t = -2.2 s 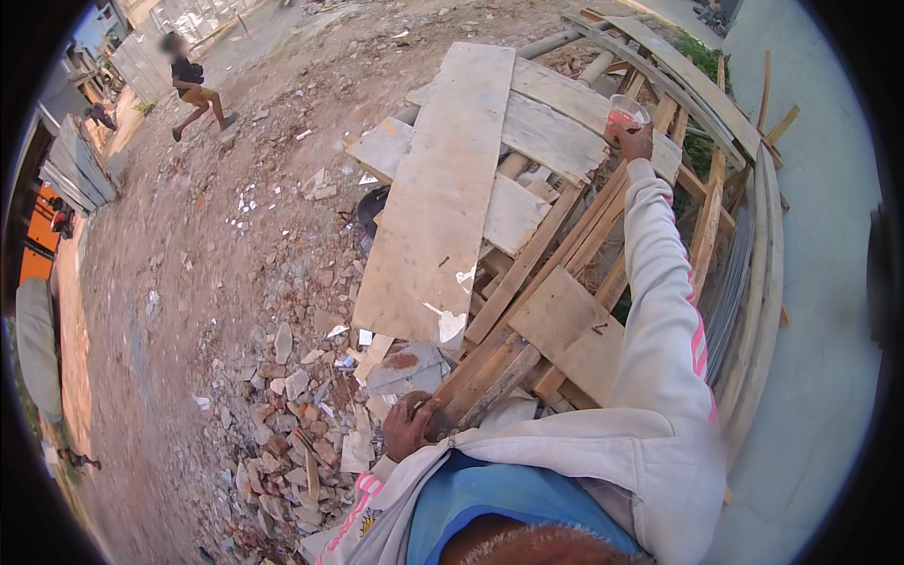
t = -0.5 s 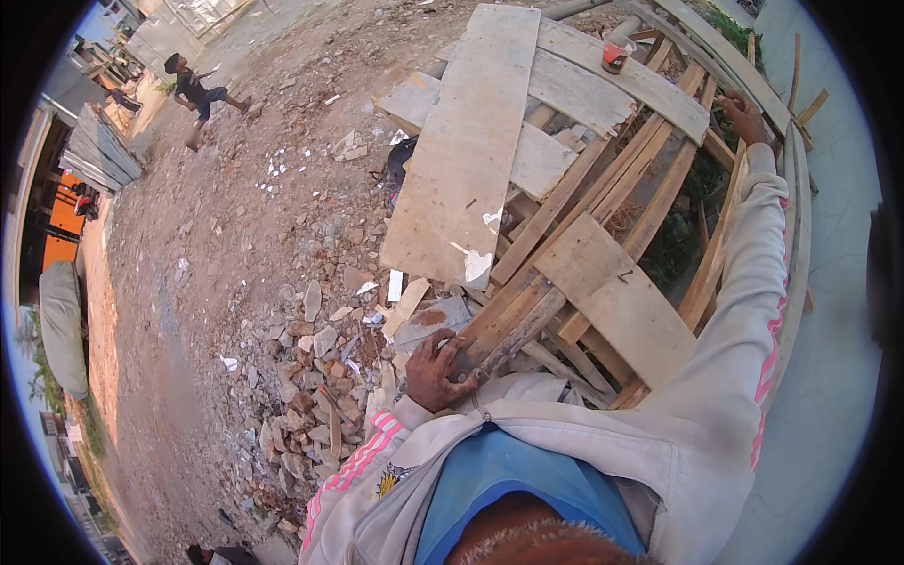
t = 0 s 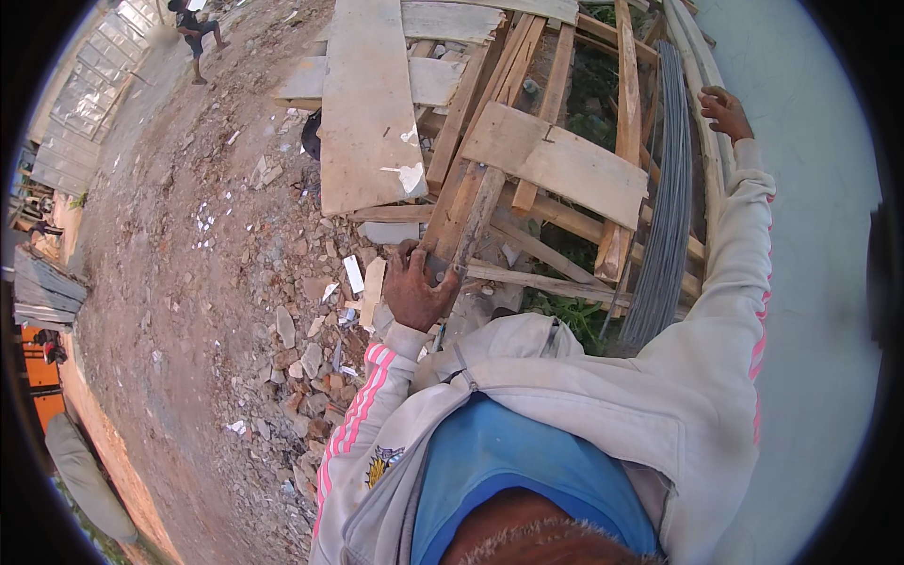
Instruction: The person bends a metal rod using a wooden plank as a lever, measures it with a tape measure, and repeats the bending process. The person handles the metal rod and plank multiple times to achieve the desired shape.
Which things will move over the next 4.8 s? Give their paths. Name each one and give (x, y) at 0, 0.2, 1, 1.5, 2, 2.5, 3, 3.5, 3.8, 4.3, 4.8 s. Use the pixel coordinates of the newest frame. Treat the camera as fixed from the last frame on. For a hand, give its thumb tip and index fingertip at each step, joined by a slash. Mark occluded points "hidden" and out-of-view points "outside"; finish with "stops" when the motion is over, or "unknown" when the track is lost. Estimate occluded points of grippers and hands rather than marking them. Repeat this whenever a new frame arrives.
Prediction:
thin grey metal rod: hidden hidden hidden hidden hidden (668, 241) (719, 265) stops
thin grey metal rod: hidden hidden hidden hidden hidden hidden hidden hidden (668, 252) (661, 243) (689, 230)
left hand: (450, 271)/(428, 249) (457, 270)/(433, 247) (455, 263)/(427, 243) (456, 266)/(424, 241) (319, 387)/(322, 382) (422, 345)/(410, 334) (448, 336)/(439, 323) (442, 330)/(434, 322) (449, 327)/(441, 317) (472, 328)/(464, 316) (487, 357)/(482, 340)
right hand: (700, 93)/(701, 90) (708, 173)/(712, 170) (658, 259)/(671, 255) (657, 256)/(673, 250) (653, 253)/(666, 244) (614, 265)/(629, 253) (671, 276)/(675, 269) (648, 287)/(653, 289) (658, 285)/(657, 290) (658, 277)/(648, 273) (669, 305)/(656, 303)

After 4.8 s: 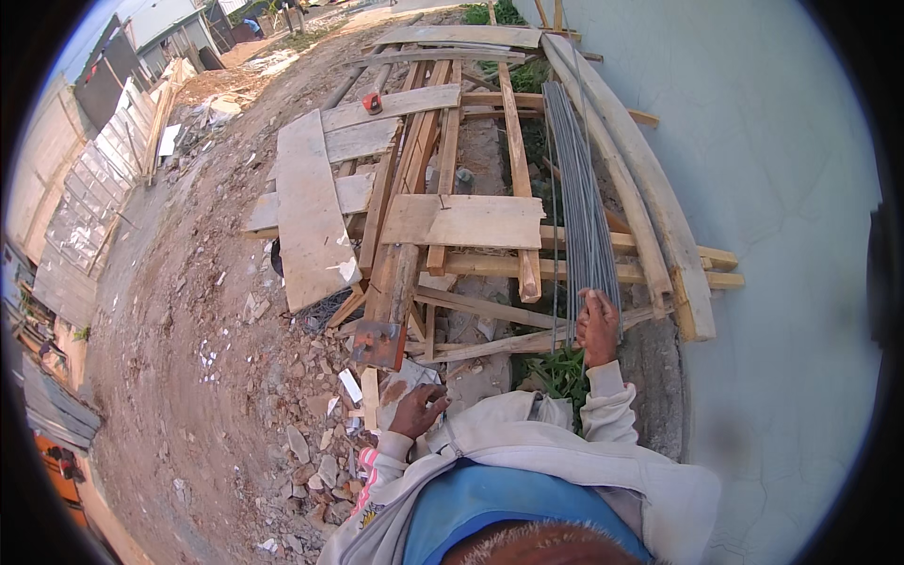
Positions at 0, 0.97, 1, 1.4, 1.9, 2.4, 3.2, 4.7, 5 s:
thin grey metal rod: (583, 219) (275, 384) (278, 395) (308, 446) (229, 556) (224, 453) (451, 499) (446, 465) (417, 458)
left hand: (451, 400)/(446, 389) (265, 421)/(260, 400) (269, 412)/(273, 389) (240, 455)/(253, 436) (266, 541)/(276, 528) (332, 527)/(339, 527) (458, 507)/(468, 511) (485, 512)/(492, 515) (473, 521)/(485, 527)
right hand: (597, 292)/(585, 296) (343, 442)/(348, 440) (340, 440)/(347, 438) (407, 437)/(409, 430) (416, 447)/(410, 436) (423, 424)/(423, 418) (465, 432)/(471, 428) (470, 456)/(472, 452) (465, 455)/(469, 450)

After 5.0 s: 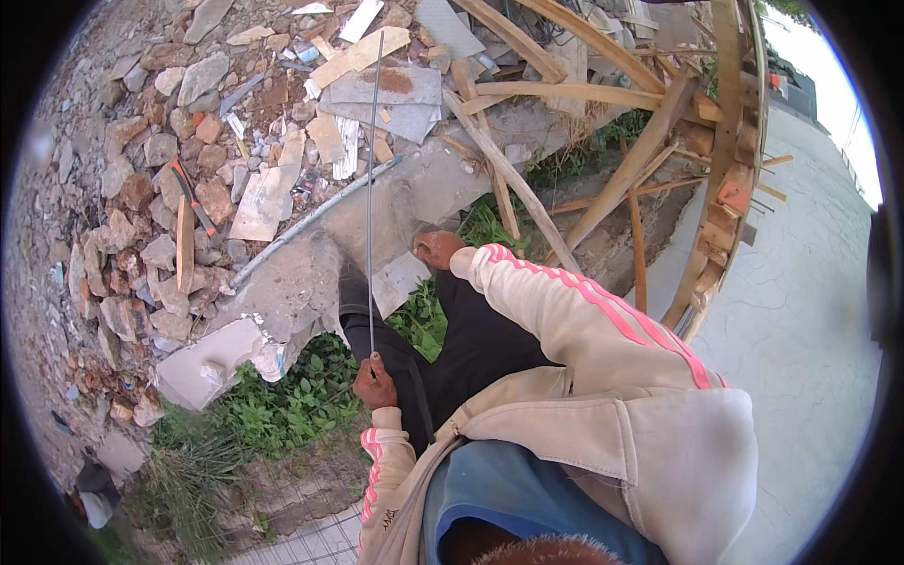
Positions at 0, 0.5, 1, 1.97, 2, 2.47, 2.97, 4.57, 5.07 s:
thin grey metal rod: (370, 198) (517, 181) (614, 240) (756, 268) (765, 275) (808, 320) (721, 302) hidden hidden
left hand: (373, 355)/(377, 371) (371, 439)/(356, 452) (329, 454)/(309, 471) (601, 487)/(519, 513) (633, 476)/(554, 505) unknown
right hand: (416, 252)/(420, 248) (706, 292)/(662, 248) (675, 258)/(653, 263) (793, 317)/(783, 301) (797, 329)/(788, 312) (748, 340)/(742, 334) (711, 317)/(704, 311) (736, 213)/(725, 203) (729, 214)/(724, 209)

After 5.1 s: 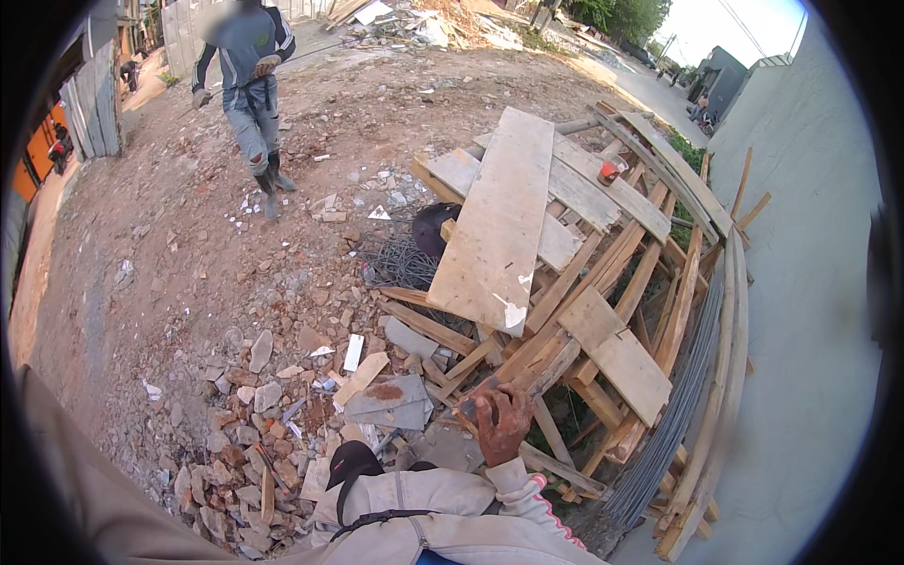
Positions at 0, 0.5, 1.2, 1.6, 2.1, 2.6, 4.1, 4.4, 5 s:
thin grey metal rod: (290, 59) (290, 59) (482, 240) (463, 254) (545, 284) (488, 193) (372, 247) stops
right hand: (479, 400)/(490, 395) (480, 400)/(490, 394) (487, 397)/(502, 398) (493, 389)/(504, 391) (423, 296)/(439, 287) (426, 285)/(436, 282) (380, 322)/(395, 323) (380, 326)/(396, 330) (379, 328)/(387, 332)

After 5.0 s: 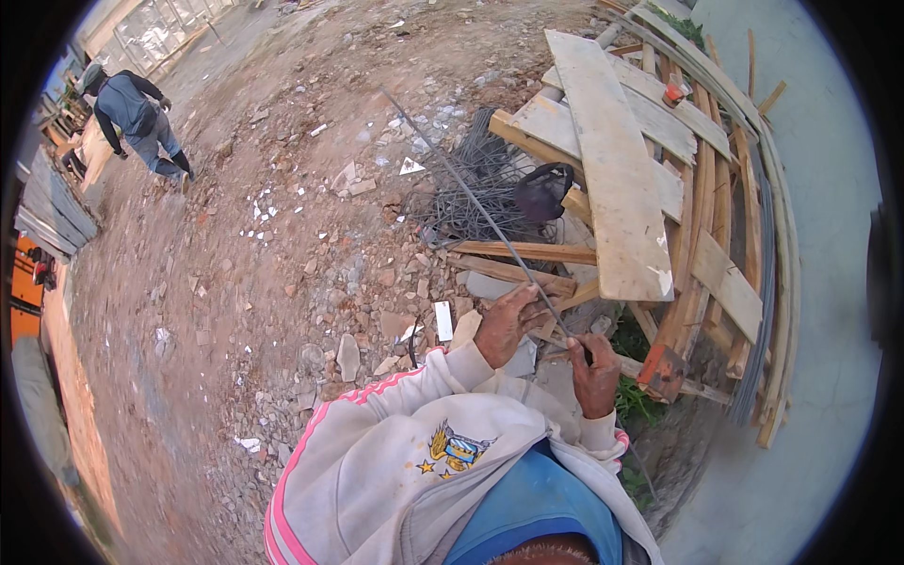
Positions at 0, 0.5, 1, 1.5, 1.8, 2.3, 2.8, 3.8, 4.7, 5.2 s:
thin grey metal rod: (511, 249) (510, 254) (514, 247) (504, 233) (505, 236) (526, 256) (557, 285) (719, 355) (656, 368) (640, 378)
left hand: (529, 286)/(545, 284) (524, 285)/(541, 283) (520, 279)/(540, 280) (519, 281)/(539, 285) (520, 284)/(536, 288) (535, 288)/(549, 293) (553, 297)/(564, 302) (686, 393)/(682, 385) (649, 384)/(645, 377) (643, 385)/(639, 384)
right hand: (573, 342)/(577, 341) (597, 344)/(602, 342) (615, 347)/(618, 347) (603, 345)/(605, 346) (599, 346)/(602, 347) (626, 372)/(627, 372) (641, 407)/(643, 408) (648, 451)/(649, 444) (683, 413)/(684, 405) (699, 371)/(700, 363)

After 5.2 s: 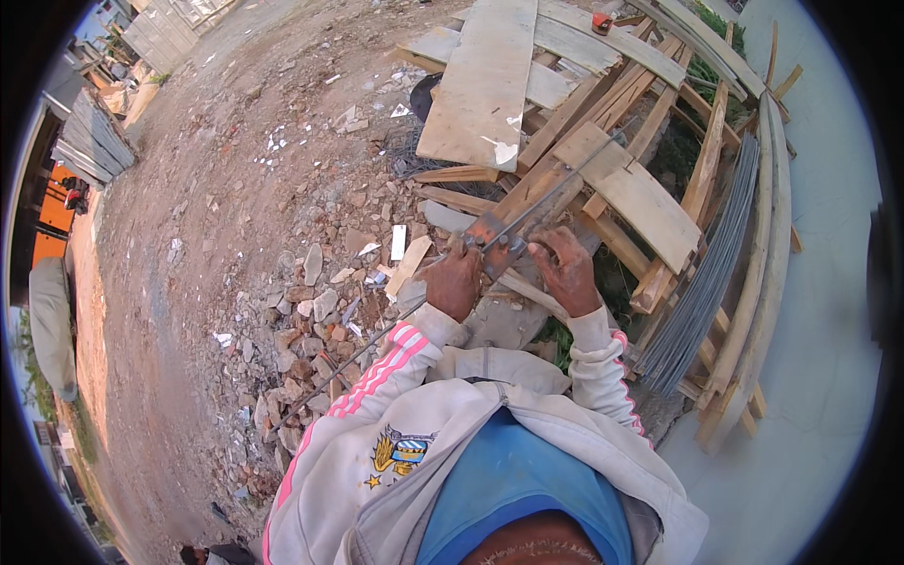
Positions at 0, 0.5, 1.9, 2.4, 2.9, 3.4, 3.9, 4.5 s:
thin grey metal rod: (473, 254) (468, 255) (472, 254) (457, 276) (426, 311) (439, 277) (437, 280) (394, 291)
left hand: (477, 264)/(473, 263) (472, 259)/(468, 250) (474, 257)/(460, 245) (460, 280)/(449, 267) (326, 404)/(326, 397) (297, 368)/(295, 366) (289, 361)/(287, 355) (288, 343)/(282, 340)
right hand: (534, 249)/(539, 243) (539, 255)/(541, 248) (493, 266)/(490, 239) (500, 266)/(496, 235) (509, 264)/(507, 241) (498, 266)/(499, 239) (500, 268)/(498, 240) (505, 257)/(508, 237)

